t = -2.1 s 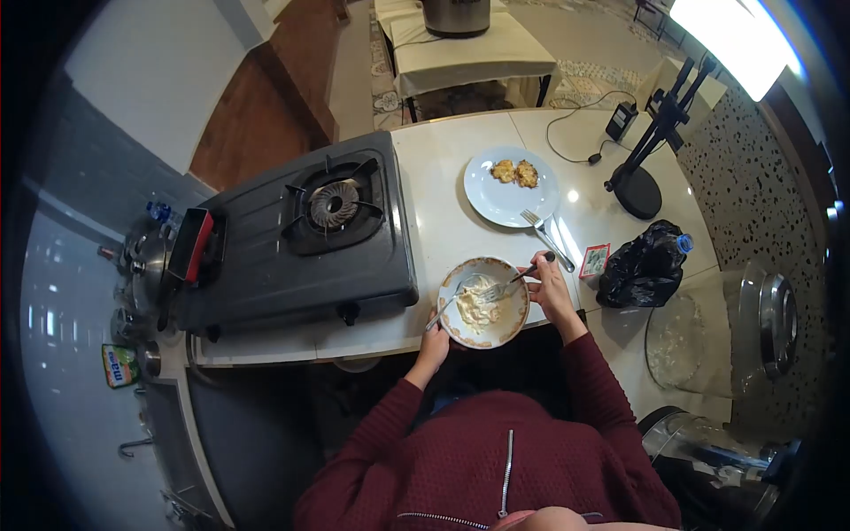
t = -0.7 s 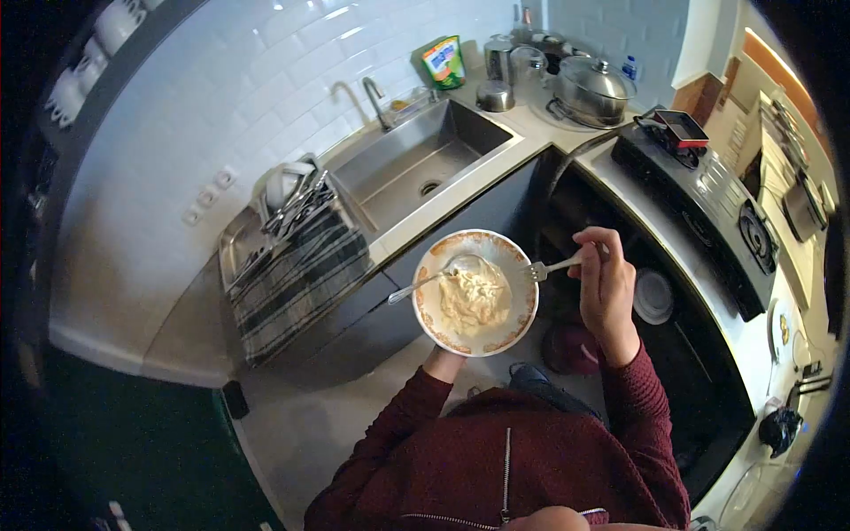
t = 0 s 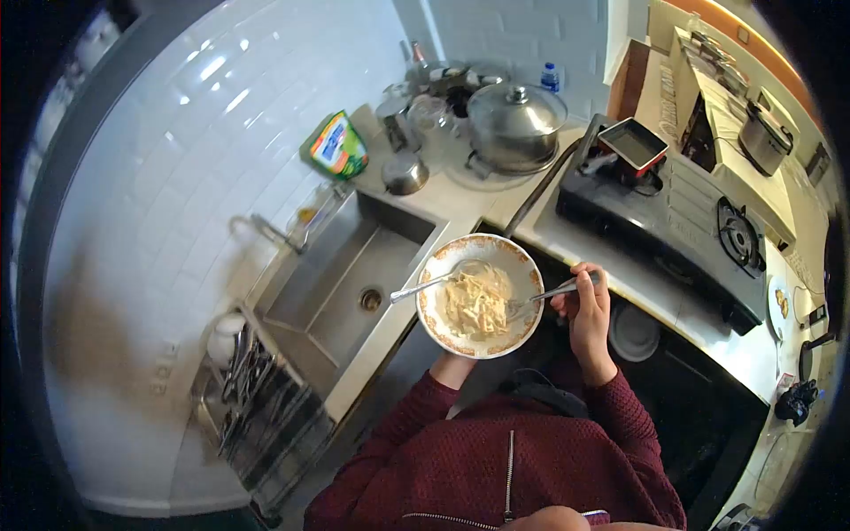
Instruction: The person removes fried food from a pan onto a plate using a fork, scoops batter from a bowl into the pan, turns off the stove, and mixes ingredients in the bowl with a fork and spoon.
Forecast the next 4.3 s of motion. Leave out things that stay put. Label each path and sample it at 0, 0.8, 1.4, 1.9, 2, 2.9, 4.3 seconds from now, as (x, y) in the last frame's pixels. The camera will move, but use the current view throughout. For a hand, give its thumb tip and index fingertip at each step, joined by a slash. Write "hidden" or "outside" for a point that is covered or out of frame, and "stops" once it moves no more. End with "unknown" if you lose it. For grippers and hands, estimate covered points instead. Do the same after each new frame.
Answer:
white bowl with orange patterned rim: (481, 296) (560, 122) (583, 118) (579, 103) (569, 102) (558, 119) (569, 118)
metal fork: (552, 292) (617, 145) (638, 116) (661, 107) (662, 117) (633, 111) (659, 138)
metal spoon: (430, 283) (524, 100) (557, 94) (547, 86) (539, 87) (526, 106) (538, 102)
left hand: (451, 292)/(481, 272) (532, 116)/(553, 114) (551, 95)/(585, 108) (548, 90)/(573, 92) (539, 92)/(563, 91) (521, 112)/(548, 108) (536, 104)/(562, 103)
right hand: (587, 272)/(576, 271) (649, 142)/(641, 140) (667, 117)/(661, 116) (693, 112)/(689, 109) (692, 121)/(688, 120) (642, 100)/(644, 99) (689, 135)/(688, 138)

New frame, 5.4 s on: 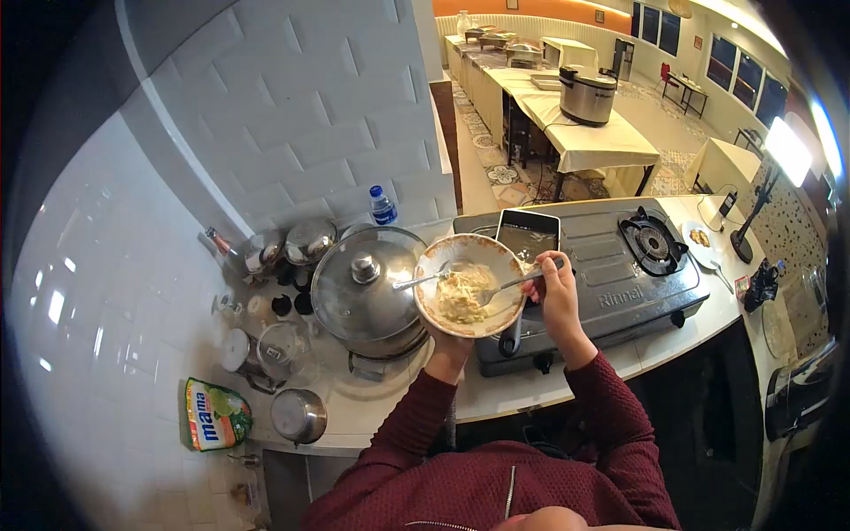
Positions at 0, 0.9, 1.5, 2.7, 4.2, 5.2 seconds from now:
white bowl with orange patterned rim: (470, 285) (457, 265) (441, 287) (436, 291) stops
metal fork: (518, 280) (553, 233) (547, 243) (548, 250) stops
metal spoon: (422, 280) (407, 267) (395, 290) (388, 294) stops
left hand: (428, 299)/(456, 272) (407, 274)/(432, 246) (394, 295)/(420, 267) (388, 298)/(415, 270) stops
right hand: (549, 256)/(541, 259) (599, 223)/(590, 220) (564, 223)/(567, 221) (557, 232)/(559, 228) (554, 245)/(556, 239) (562, 239)/(564, 233)

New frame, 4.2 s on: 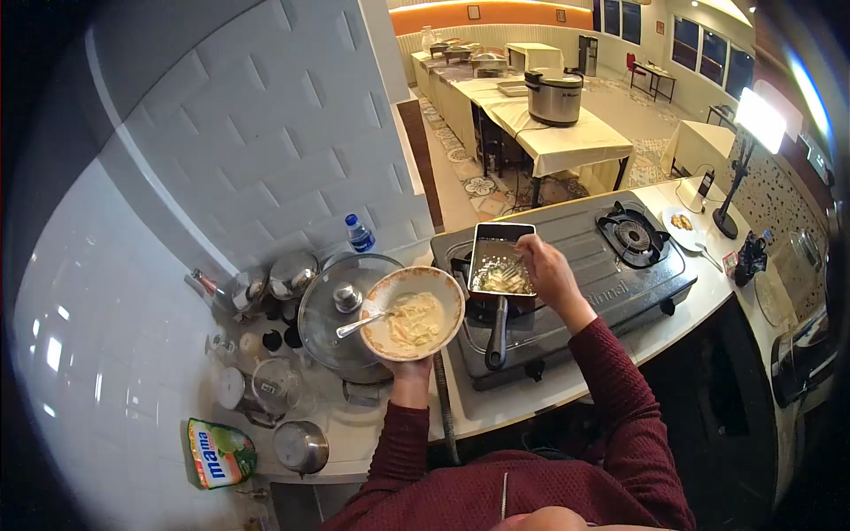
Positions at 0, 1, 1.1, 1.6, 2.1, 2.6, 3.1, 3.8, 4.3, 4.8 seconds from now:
white bowl with orange patterned rim: (412, 313) (410, 313) (410, 315) (412, 315) (413, 315) (418, 312) (440, 310) (441, 311) stops
metal fork: (518, 262) (524, 260) (525, 259) (517, 261) (536, 258) (529, 251) (490, 278) (501, 283) (491, 291) (477, 313)
metal spoon: (364, 321) (364, 321) (363, 322) (364, 322) (366, 322) (370, 316) (389, 307) stops
right hand: (525, 253)/(526, 246) (533, 245)/(534, 240) (534, 244)/(535, 239) (525, 248)/(525, 243) (544, 244)/(544, 240) (572, 230)/(566, 229) (516, 246)/(512, 247) (535, 239)/(529, 244) (515, 269)/(510, 269) (506, 303)/(502, 299)

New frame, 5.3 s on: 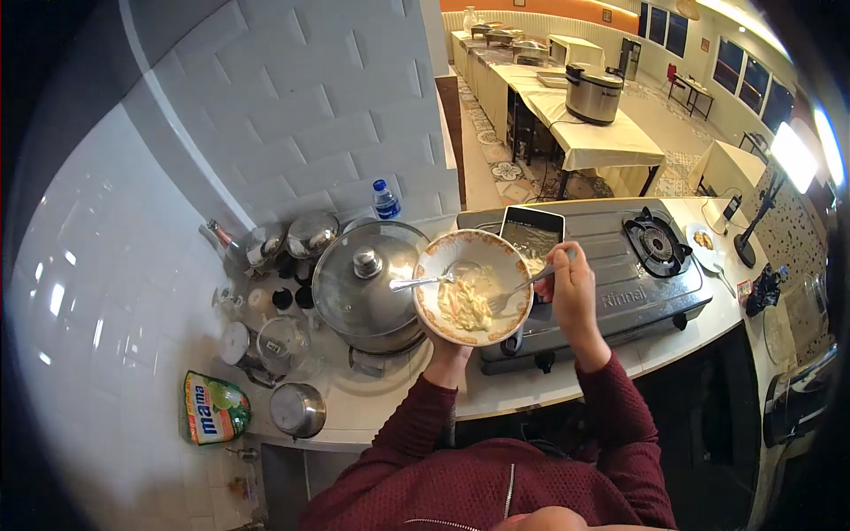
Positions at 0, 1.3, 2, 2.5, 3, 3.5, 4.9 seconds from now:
white bowl with orange patterned rim: (473, 287) (483, 208) (469, 208) (458, 215) (459, 219) (461, 224) (488, 234)
metal fork: (529, 281) (537, 186) (558, 179) (548, 214) (555, 207) (549, 211) (527, 223)
metal spoon: (421, 281) (443, 204) (430, 208) (417, 217) (418, 221) (420, 226) (445, 229)
left hand: (418, 294)/(453, 273) (436, 202)/(460, 186) (425, 210)/(444, 189) (412, 217)/(433, 194) unknown
right hand: (559, 249)/(551, 259) (576, 175)/(567, 177) (595, 173)/(587, 173) (568, 193)/(565, 198) (563, 184)/(565, 184) (559, 188)/(561, 188) (556, 195)/(549, 201)

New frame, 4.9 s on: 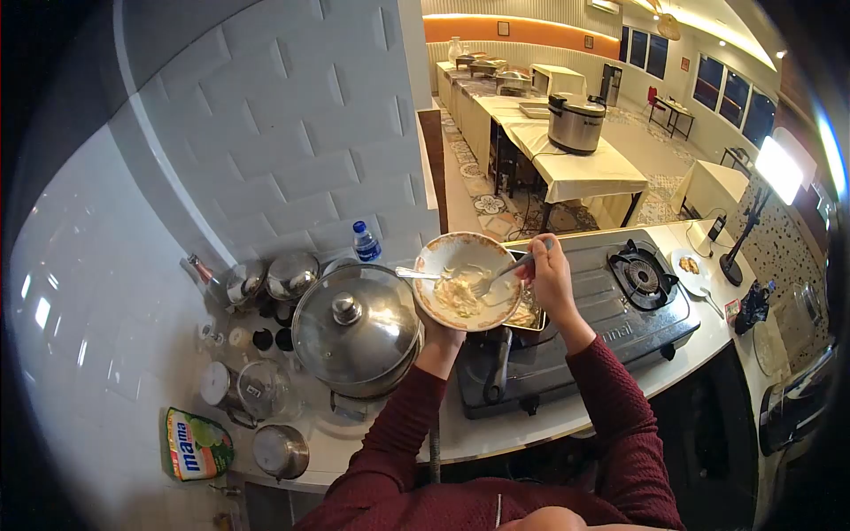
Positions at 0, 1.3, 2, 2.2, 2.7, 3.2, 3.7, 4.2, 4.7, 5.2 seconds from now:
white bowl with orange patterned rim: (467, 281) (434, 276) (425, 313) (419, 316) (416, 320) (413, 324) (410, 328) stops
metal fork: (507, 269) (538, 247) (525, 250) (531, 244) (530, 261) (527, 261) (528, 270) (528, 273) (530, 269) (534, 276)
metal spoon: (424, 276) (393, 278) (377, 315) (374, 318) (372, 323) (369, 328) (367, 333) stops
left hand: (416, 278)/(445, 259) (388, 276)/(412, 253) (374, 317)/(402, 292) (371, 318)/(401, 291) unknown
right hand: (537, 240)/(530, 246) (572, 229)/(565, 233) (537, 234)/(537, 229) (541, 235)/(541, 232) (541, 262)/(539, 256) (542, 263)/(540, 257) (541, 269)/(540, 265) (544, 272)/(544, 267) (539, 269)/(538, 264) (547, 276)/(543, 270)

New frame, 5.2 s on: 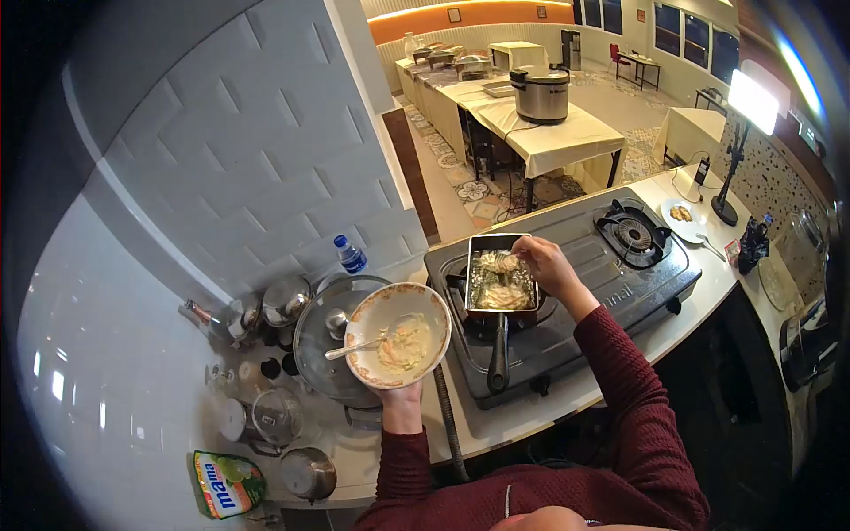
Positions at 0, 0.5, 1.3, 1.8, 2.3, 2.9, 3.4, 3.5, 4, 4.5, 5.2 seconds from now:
white bowl with orange patterned rim: (397, 336) (398, 337) (398, 338) (395, 339) (406, 367) (623, 440) (729, 523) (729, 523) (717, 478) (708, 454) (707, 437)
metal fork: (513, 258) (518, 256) (510, 257) (512, 262) (569, 259) (733, 435) hidden hidden (745, 485) (732, 450) (728, 438)
metal spoon: (356, 348) (356, 348) (357, 349) (353, 351) (356, 368) (582, 425) (726, 503) (726, 503) (703, 463) (689, 446) (691, 424)
right hand: (526, 255)/(520, 250) (532, 255)/(530, 249) (521, 256)/(517, 252) (524, 261)/(520, 257) (622, 265)/(614, 261) (772, 436)/(766, 431) unknown

